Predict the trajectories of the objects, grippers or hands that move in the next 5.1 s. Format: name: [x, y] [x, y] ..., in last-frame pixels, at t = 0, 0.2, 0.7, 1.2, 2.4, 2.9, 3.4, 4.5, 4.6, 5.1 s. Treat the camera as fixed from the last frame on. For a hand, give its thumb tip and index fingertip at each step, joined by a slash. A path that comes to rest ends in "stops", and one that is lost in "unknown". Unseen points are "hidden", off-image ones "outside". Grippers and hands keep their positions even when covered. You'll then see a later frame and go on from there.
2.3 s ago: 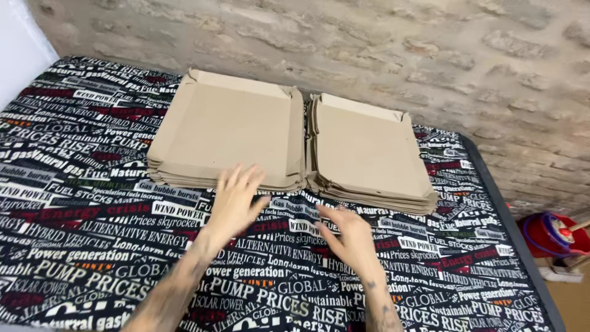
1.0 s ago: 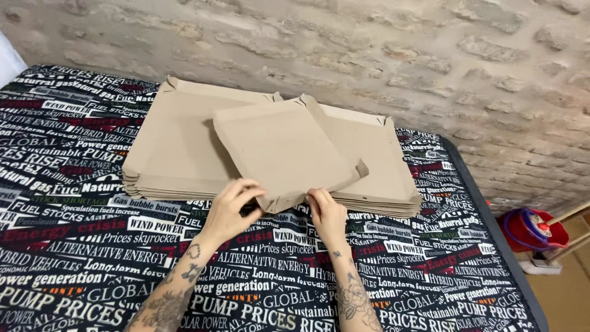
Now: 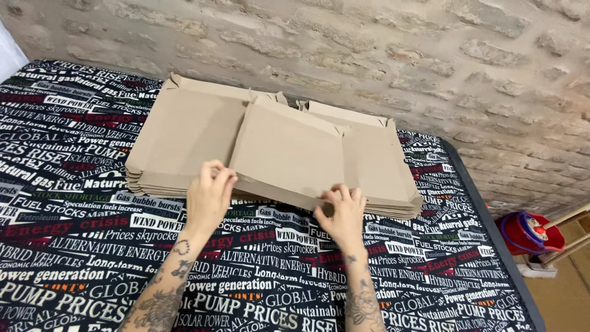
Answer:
brown cardboard pizza box base: [291, 152] [290, 155] [287, 157] [296, 154] [298, 154] [306, 162] [297, 152] [296, 157] [296, 157] [308, 156]
left hand: [237, 180]/[235, 179] [243, 187]/[249, 181] [281, 231]/[269, 209] [278, 211]/[275, 207] [239, 182]/[238, 180] [287, 236]/[295, 207] [261, 201]/[260, 198] [280, 237]/[281, 211] [278, 229]/[269, 208] [261, 204]/[260, 204]
right hand: [315, 208]/[321, 198] [314, 219]/[314, 217] [311, 228]/[307, 208] [313, 204]/[312, 204] [326, 211]/[327, 205] [289, 221]/[288, 215] [328, 201]/[324, 198] [292, 230]/[296, 218] [308, 221]/[309, 208] [316, 207]/[312, 206]

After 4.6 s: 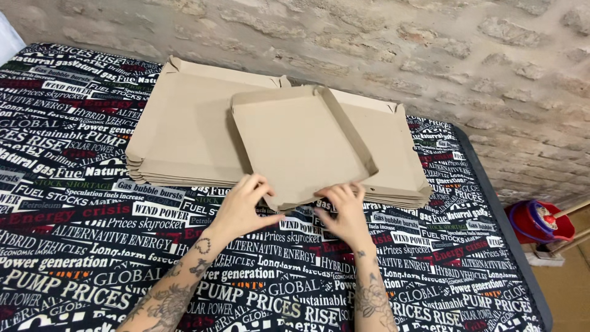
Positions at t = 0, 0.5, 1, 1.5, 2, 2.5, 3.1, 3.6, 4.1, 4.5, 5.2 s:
brown cardboard pizza box base: [301, 145] [314, 144] [293, 146] [210, 120] [203, 117] stops
brown cardboard pizza box lid with hole: [383, 146] [383, 146] [383, 146] [373, 144] [374, 147] [340, 150] [321, 149] [321, 149] [353, 166] [344, 181] [320, 153]
left hand: [282, 219]/[273, 197] [265, 194]/[264, 194] [237, 185]/[237, 184] [149, 168]/[148, 159] [244, 184]/[245, 157] [293, 202]/[300, 183] [265, 186]/[266, 186] [264, 186]/[261, 186] [285, 203]/[288, 187] [307, 248]/[330, 241] [272, 196]/[272, 190]
right hand: [313, 211]/[314, 197] [321, 196]/[317, 195] [318, 194]/[324, 181] [336, 185]/[340, 185] [342, 183]/[340, 185] [327, 194]/[323, 195] [330, 203]/[328, 196] [330, 206]/[330, 205] [320, 206]/[326, 214] [306, 208]/[304, 204] [326, 204]/[325, 203]

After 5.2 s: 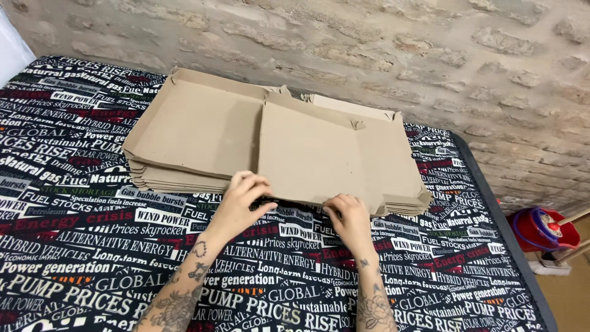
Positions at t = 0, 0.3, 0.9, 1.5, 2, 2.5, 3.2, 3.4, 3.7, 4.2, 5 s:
brown cardboard pizza box lid with hole: [315, 157] [315, 161] [348, 179] [316, 153] [313, 150] [319, 152] [317, 164] [313, 160] [311, 155] [322, 152] [300, 179]
left hand: [271, 201]/[271, 195] [262, 190]/[268, 189] [305, 241]/[317, 232] [268, 192]/[273, 190] [265, 188]/[264, 189] [267, 193]/[266, 194] [296, 237]/[313, 204] [295, 236]/[296, 200] [287, 219]/[279, 203] [277, 204]/[278, 202] [252, 186]/[236, 194]
right hand: [325, 210]/[324, 208] [330, 223]/[332, 219] [311, 213]/[313, 215] [330, 215]/[326, 205] [330, 200]/[329, 200] [324, 203]/[322, 203] [301, 217]/[302, 218] [304, 229]/[307, 216] [329, 213]/[328, 207] [317, 206]/[316, 206] [376, 194]/[371, 199]

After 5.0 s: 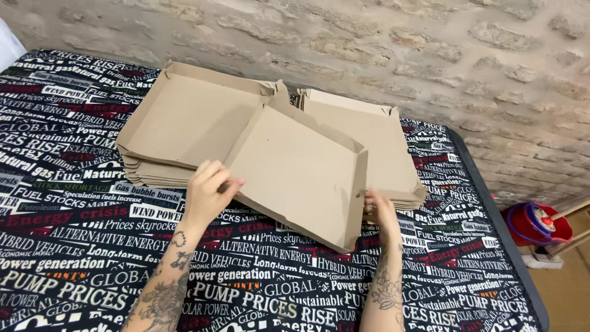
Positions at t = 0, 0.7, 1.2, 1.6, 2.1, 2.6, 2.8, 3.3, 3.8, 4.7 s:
brown cardboard pizza box base: [195, 118] [195, 118] [195, 118] [205, 119] [204, 120] [268, 129] [293, 138] [278, 154] [262, 190] hidden
brown cardboard pizza box lid with hole: [297, 173] [294, 148] [329, 152] [408, 145] [429, 138] [421, 93] [370, 75] [311, 118] [297, 152] [298, 158]
left hand: [248, 181]/[232, 188] [281, 193]/[239, 164] [279, 214]/[257, 164] [152, 165]/[148, 139] [139, 159]/[128, 158] [206, 176]/[197, 174] [241, 183]/[234, 180] [242, 183]/[233, 182] [243, 185]/[227, 173] [234, 190]/[214, 173]
right hand: [373, 189]/[367, 193] [328, 189]/[337, 193] [342, 183]/[342, 184] [391, 191]/[410, 196] [409, 190]/[416, 193] [421, 155]/[429, 163] [396, 123]/[404, 116] [328, 140]/[321, 118] [303, 185]/[294, 164] [290, 224]/[288, 189]

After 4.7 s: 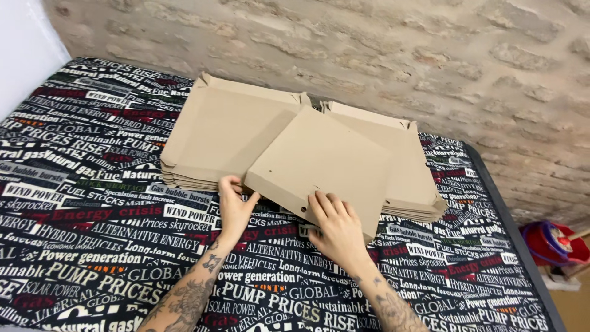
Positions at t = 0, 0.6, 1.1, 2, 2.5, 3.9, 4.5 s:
brown cardboard pizza box lid with hole: [323, 168] [327, 160] [307, 152] [300, 155] [238, 129] [107, 87] [107, 87]
brown cardboard pizza box base: [230, 129] [230, 129] [230, 129] [230, 129] [230, 129] [230, 129] [254, 127]
left hand: [258, 196]/[240, 179] [261, 196]/[257, 172] [244, 191]/[237, 164] [242, 179]/[201, 161] [222, 201]/[180, 172] [248, 168]/[251, 154] [284, 178]/[285, 175]
right hand: [312, 232]/[312, 198] [354, 235]/[385, 205] [341, 214]/[346, 189] [325, 223]/[343, 198] [300, 244]/[316, 214] [306, 229]/[304, 224] [306, 234]/[304, 230]

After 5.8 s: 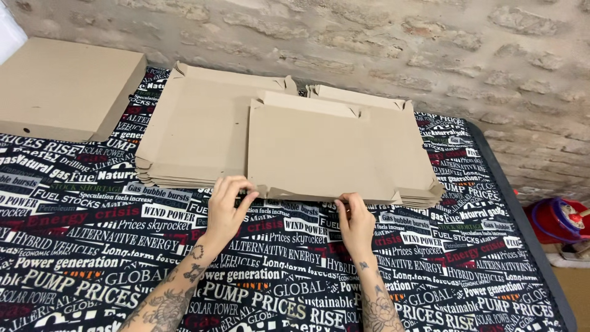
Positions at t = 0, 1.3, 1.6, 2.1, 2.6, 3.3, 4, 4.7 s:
left hand: [256, 193]/[251, 189] [270, 205]/[286, 191] [287, 234]/[280, 210] [273, 208]/[274, 203] [243, 186]/[250, 171] [277, 211]/[270, 203] [259, 194]/[259, 194] [289, 232]/[295, 213]
right hand: [337, 201]/[339, 201] [307, 216]/[309, 215] [303, 234]/[304, 208] [327, 207]/[324, 205] [328, 221]/[329, 219] [328, 219]/[328, 205] [330, 207]/[328, 205] [303, 229]/[304, 215]

